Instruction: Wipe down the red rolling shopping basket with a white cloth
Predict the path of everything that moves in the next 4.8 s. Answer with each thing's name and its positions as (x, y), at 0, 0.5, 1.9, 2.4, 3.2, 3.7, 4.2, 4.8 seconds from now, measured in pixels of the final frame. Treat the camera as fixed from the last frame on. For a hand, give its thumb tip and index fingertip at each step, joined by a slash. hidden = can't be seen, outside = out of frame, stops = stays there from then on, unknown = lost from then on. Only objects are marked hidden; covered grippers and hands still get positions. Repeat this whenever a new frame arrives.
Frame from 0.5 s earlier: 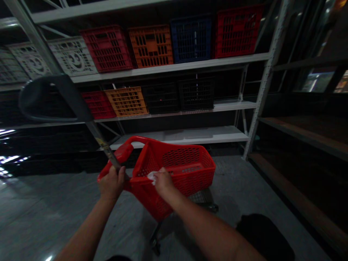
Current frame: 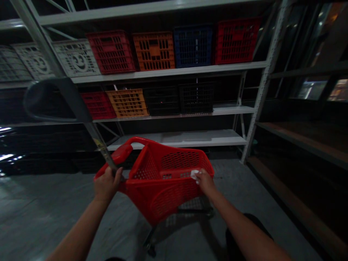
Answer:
white cloth: (195, 175) (206, 177) hidden (173, 255) (159, 236) (148, 240) (147, 221) (142, 180)
left hand: (120, 169)/(115, 173) (116, 174)/(102, 166) unknown
right hand: (197, 180)/(193, 180) (209, 178)/(206, 172) (158, 164)/(160, 165) (161, 165)/(164, 167) (166, 223)/(168, 218) (165, 200)/(168, 199) (148, 210)/(144, 209) (151, 191)/(140, 182)

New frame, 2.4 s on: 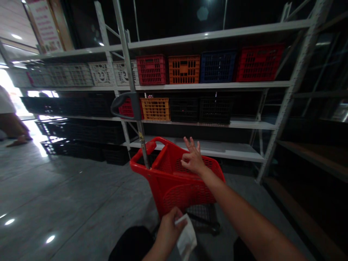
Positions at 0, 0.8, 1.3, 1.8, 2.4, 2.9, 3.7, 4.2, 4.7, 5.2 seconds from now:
red rolling shopping basket with flag pole: (179, 180) (179, 180) (179, 180) (179, 180) (181, 178) (179, 178) (177, 176) (178, 176) (176, 175) (170, 171)
white cloth: (186, 237) (177, 217) (169, 217) (169, 203) (163, 173) (154, 170) (181, 173) (170, 171) (206, 176) (193, 175)
left hand: (183, 222)/(183, 220) (174, 200)/(171, 207) (166, 202)/(158, 210) (160, 193)/(157, 190) (147, 166)/(144, 169) (151, 164)/(148, 166) (151, 164)/(147, 166) (154, 164)/(146, 164) (149, 163)/(143, 161) (192, 175)/(190, 171)
right hand: (183, 161)/(185, 163) (184, 208)/(184, 205) (182, 191)/(184, 192) (170, 194)/(165, 194) (169, 183)/(161, 174) (155, 176)/(152, 166) (185, 181)/(180, 172) (172, 178)/(169, 169) (209, 183)/(204, 175) (195, 183)/(191, 174)

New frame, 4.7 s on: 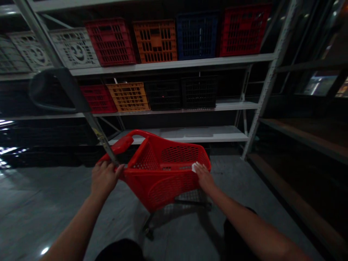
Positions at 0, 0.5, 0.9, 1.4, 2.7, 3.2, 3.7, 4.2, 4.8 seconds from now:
red rolling shopping basket with flag pole: (162, 171) (156, 168) (153, 170) (150, 174) (155, 174) (156, 171) (156, 170) (158, 172) (160, 175)
white cloth: (195, 167) (180, 169) (205, 172) (198, 174) (200, 166) (182, 192) (196, 167) (187, 187) (187, 175)
left hand: (124, 166)/(116, 165) (178, 170)/(176, 166) (176, 175)/(174, 175) (165, 181)/(163, 181) (161, 184)/(159, 186) (160, 180)/(161, 178) (182, 189)/(178, 191) (183, 196)/(180, 199) (173, 204)/(168, 209)
right hand: (198, 174)/(193, 166) (183, 177)/(178, 169) (210, 179)/(203, 170) (204, 177)/(196, 170) (206, 173)/(198, 166) (180, 208)/(172, 198) (200, 172)/(192, 166) (195, 192)/(188, 187) (193, 181)/(185, 175)

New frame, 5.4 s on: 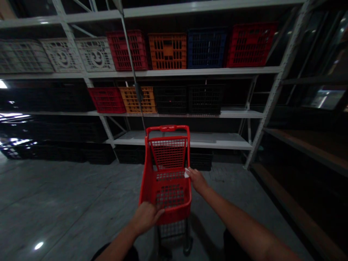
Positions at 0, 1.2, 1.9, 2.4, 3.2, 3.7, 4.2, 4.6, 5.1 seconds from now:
red rolling shopping basket with flag pole: (167, 178) (164, 178) (161, 177) (162, 177) (159, 179) (155, 184) (155, 184) (157, 184) (159, 183)
white cloth: (187, 173) (192, 174) (181, 180) (178, 195) (170, 197) (179, 167) (176, 169) (186, 158) (185, 163)
left hand: (164, 210)/(159, 214) (162, 205)/(155, 211) (180, 206)/(175, 209) (178, 213)/(170, 213) (166, 224)/(160, 221) (157, 220)/(151, 224) (157, 206)/(154, 210) (150, 206)/(148, 211) (144, 203)/(141, 210)
right hand: (189, 177)/(184, 172) (193, 179)/(191, 180) (180, 182)/(179, 182) (177, 200)/(176, 199) (169, 207)/(166, 204) (179, 170)/(176, 166) (179, 172)/(175, 171) (186, 161)/(182, 160) (190, 167)/(184, 163)

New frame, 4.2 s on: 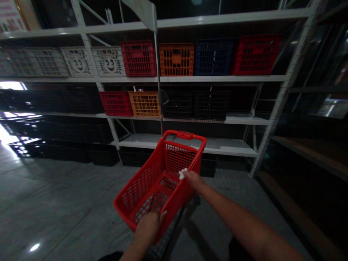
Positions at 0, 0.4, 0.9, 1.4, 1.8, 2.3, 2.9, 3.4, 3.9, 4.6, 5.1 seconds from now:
red rolling shopping basket with flag pole: (162, 188) (164, 188) (166, 187) (166, 185) (167, 180) (166, 180) (164, 181) (163, 181) (163, 176) (164, 176) (167, 177)
white cloth: (183, 173) (192, 163) (192, 168) (215, 147) (211, 163) (208, 161) (198, 165) (218, 154) (222, 165) (199, 144) (195, 153)
left hand: (164, 211)/(160, 215) (157, 210)/(153, 216) (150, 207)/(147, 215) (158, 185)/(155, 194) (186, 173)/(182, 179) (185, 175)/(181, 180) (183, 177)/(179, 180) (176, 178)/(173, 182) (186, 169)/(184, 174) (174, 178)/(174, 184) (167, 179)/(169, 187)
right hand: (186, 177)/(182, 176) (193, 166)/(188, 165) (196, 172)/(190, 168) (220, 149)/(218, 149) (210, 166)/(209, 163) (208, 167)/(205, 164) (201, 168)/(199, 168) (222, 158)/(219, 159) (219, 170)/(217, 167) (202, 146)/(198, 146) (196, 153)/(196, 154)

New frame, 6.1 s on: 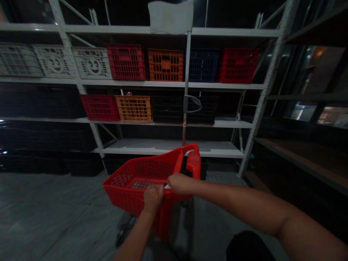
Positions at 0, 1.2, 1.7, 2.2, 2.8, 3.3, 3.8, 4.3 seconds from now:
red rolling shopping basket with flag pole: (153, 186) (154, 186) (156, 185) (161, 181) (160, 180) (162, 178) stops
white cloth: (167, 186) (187, 144) (175, 169) (178, 167) (180, 165) (183, 167) (187, 167) (191, 167)
left hand: (162, 185)/(162, 191) (146, 190)/(147, 198) (152, 182)/(150, 184) (168, 189)/(160, 185) (165, 183)/(158, 184) (167, 176)/(161, 181) stops
right hand: (172, 188)/(173, 188) (190, 148)/(185, 145) (177, 176)/(172, 168) unknown

